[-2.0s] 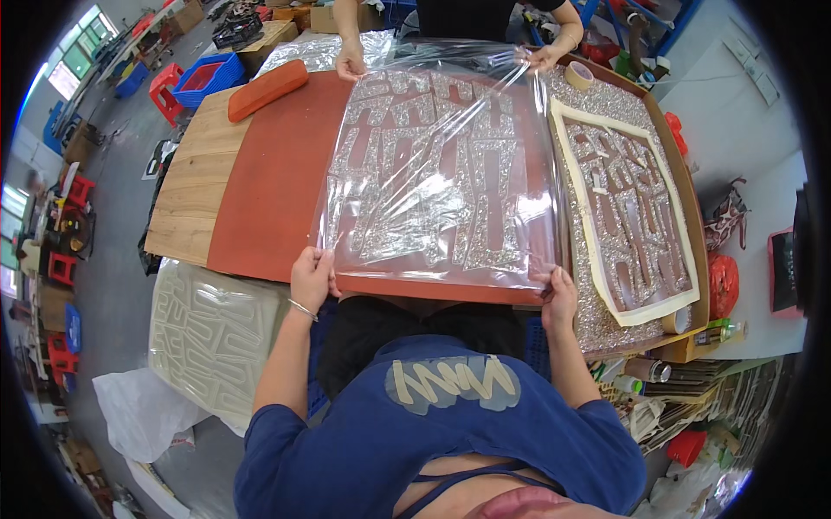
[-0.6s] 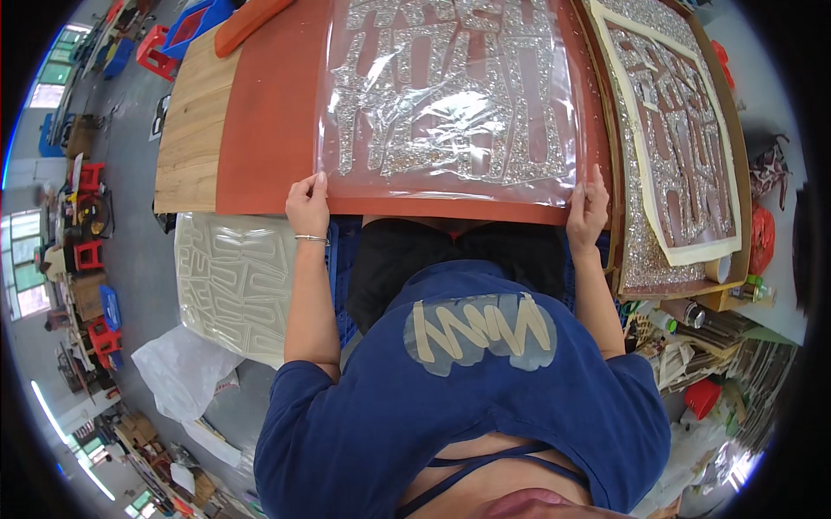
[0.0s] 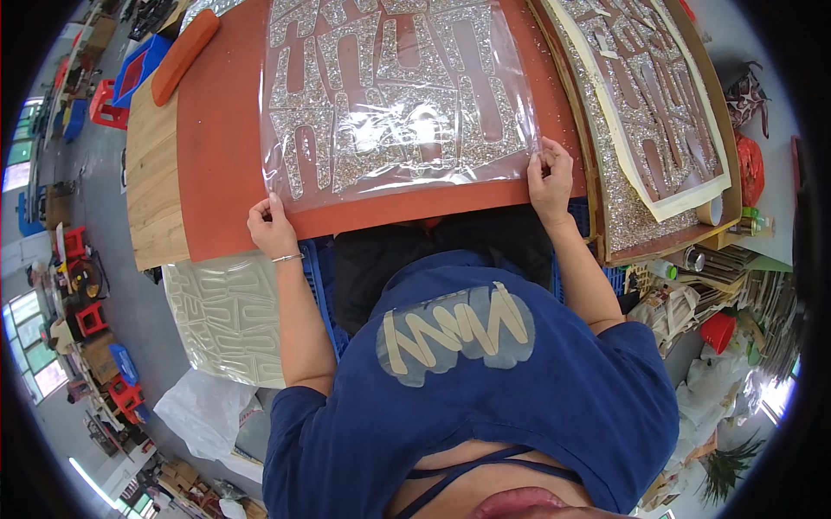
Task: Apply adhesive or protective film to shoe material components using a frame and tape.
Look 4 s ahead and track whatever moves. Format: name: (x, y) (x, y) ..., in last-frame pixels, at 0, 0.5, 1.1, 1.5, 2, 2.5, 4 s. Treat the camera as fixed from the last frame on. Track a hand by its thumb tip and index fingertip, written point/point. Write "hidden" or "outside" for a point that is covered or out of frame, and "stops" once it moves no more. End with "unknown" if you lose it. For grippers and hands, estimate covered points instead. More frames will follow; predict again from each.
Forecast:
clear plastic film: (393, 80) (393, 80) (390, 81) (386, 75) (389, 63) stops
left hand: (273, 196)/(272, 203) (281, 196)/(278, 203) (282, 199)/(278, 195) (276, 202)/(272, 193) (274, 199)/(260, 190) (338, 146)/(297, 130) (348, 129)/(305, 112)
right hand: (535, 158)/(544, 141) (533, 158)/(539, 141) (531, 163)/(537, 146) (523, 148)/(537, 120) (482, 157)/(520, 116) (393, 61)/(410, 25) (485, 47)/(480, 33)

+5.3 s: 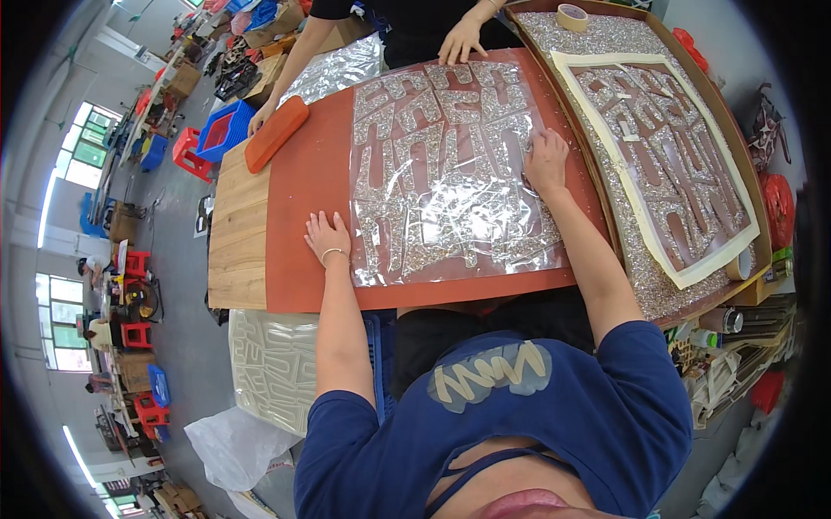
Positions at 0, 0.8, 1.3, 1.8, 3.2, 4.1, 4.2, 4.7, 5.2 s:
left hand: (336, 215)/(320, 213) (363, 235)/(338, 228) unknown
right hand: (535, 148)/(537, 132) (526, 154)/(522, 143) (557, 196)/(554, 183) (562, 190)/(562, 182) stops

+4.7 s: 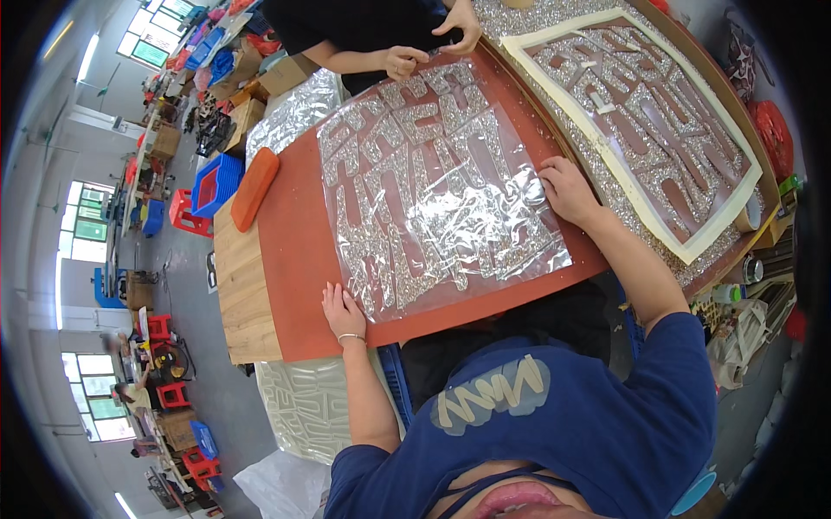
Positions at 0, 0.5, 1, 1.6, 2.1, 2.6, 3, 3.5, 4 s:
right hand: (547, 182)/(545, 177) (546, 181)/(543, 176) (547, 177)/(544, 171) (547, 173)/(544, 168) (548, 174)/(544, 169) (549, 174)/(546, 171) (550, 177)/(546, 173) (555, 169)/(550, 161) (570, 128)/(567, 118)

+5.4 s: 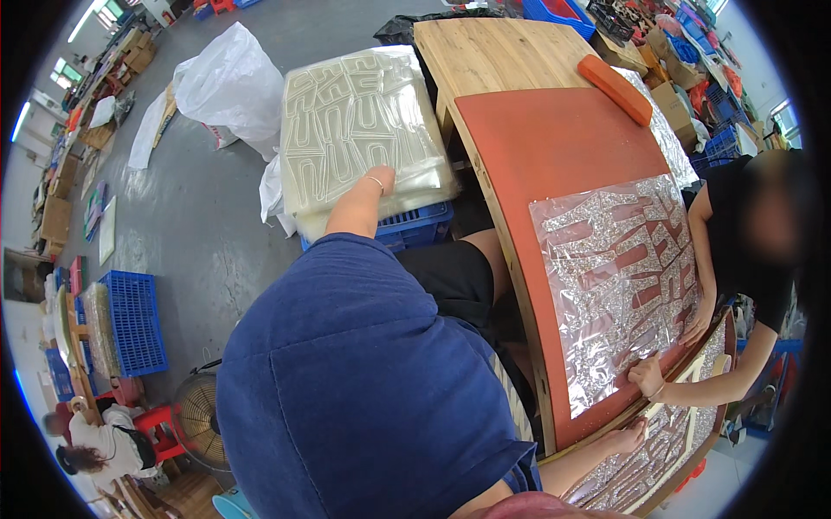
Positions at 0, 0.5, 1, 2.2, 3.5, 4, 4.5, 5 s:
clear sheet with U-shaped outlines: (358, 127) (364, 127) (379, 128) (395, 118) (533, 144) (599, 215) (615, 270) (615, 270)
left hand: (387, 187)/(388, 180) (371, 176)/(368, 175) (385, 179)/(383, 168) (369, 92)/(363, 86) (537, 166)/(546, 147) (605, 347)/(622, 359) (542, 369)/(564, 383) (533, 333)/(551, 342)
right hand: (644, 423)/(647, 419) (632, 421)/(635, 416) stops

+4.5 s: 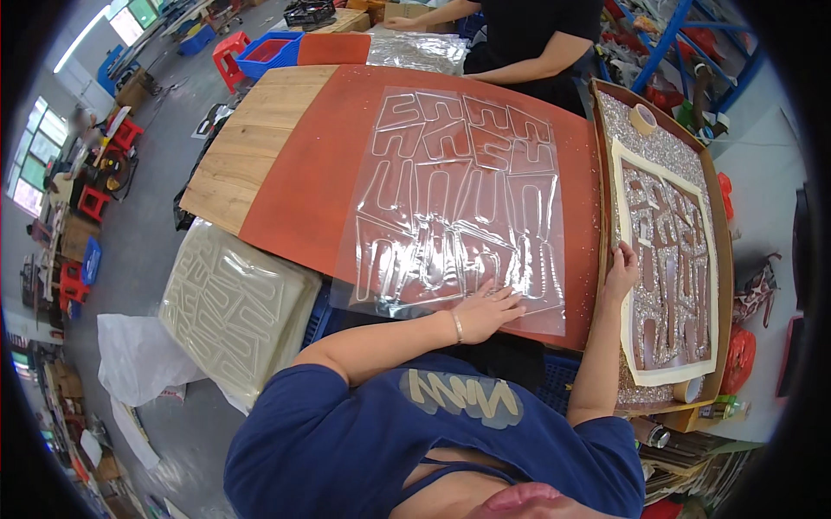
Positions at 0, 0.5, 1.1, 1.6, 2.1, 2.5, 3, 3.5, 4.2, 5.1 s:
left hand: (493, 321)/(522, 307) (451, 313)/(471, 301) (479, 314)/(491, 295) (391, 196)/(366, 172) (382, 194)/(358, 175) (372, 195)/(355, 181) stops
right hand: (619, 249)/(620, 243) (619, 252)/(619, 245) (545, 266)/(551, 241) (504, 286)/(507, 262) (466, 331)/(469, 291) (467, 326)/(470, 289) (478, 323)/(466, 294) unknown

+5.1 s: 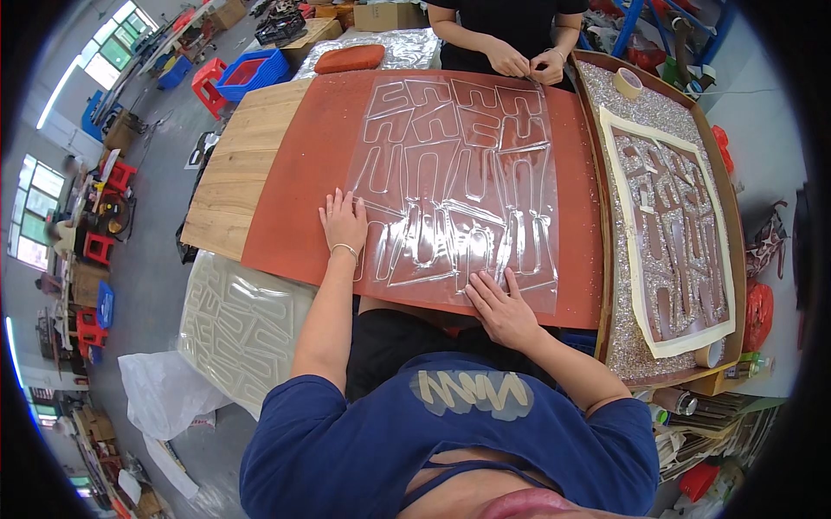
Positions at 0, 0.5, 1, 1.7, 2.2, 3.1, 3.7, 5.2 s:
right hand: (485, 315)/(471, 288) (484, 315)/(471, 288) (485, 314)/(471, 286) (484, 315)/(472, 289) (471, 323)/(470, 288) (475, 321)/(468, 287) (481, 314)/(473, 286) (495, 135)/(515, 108)

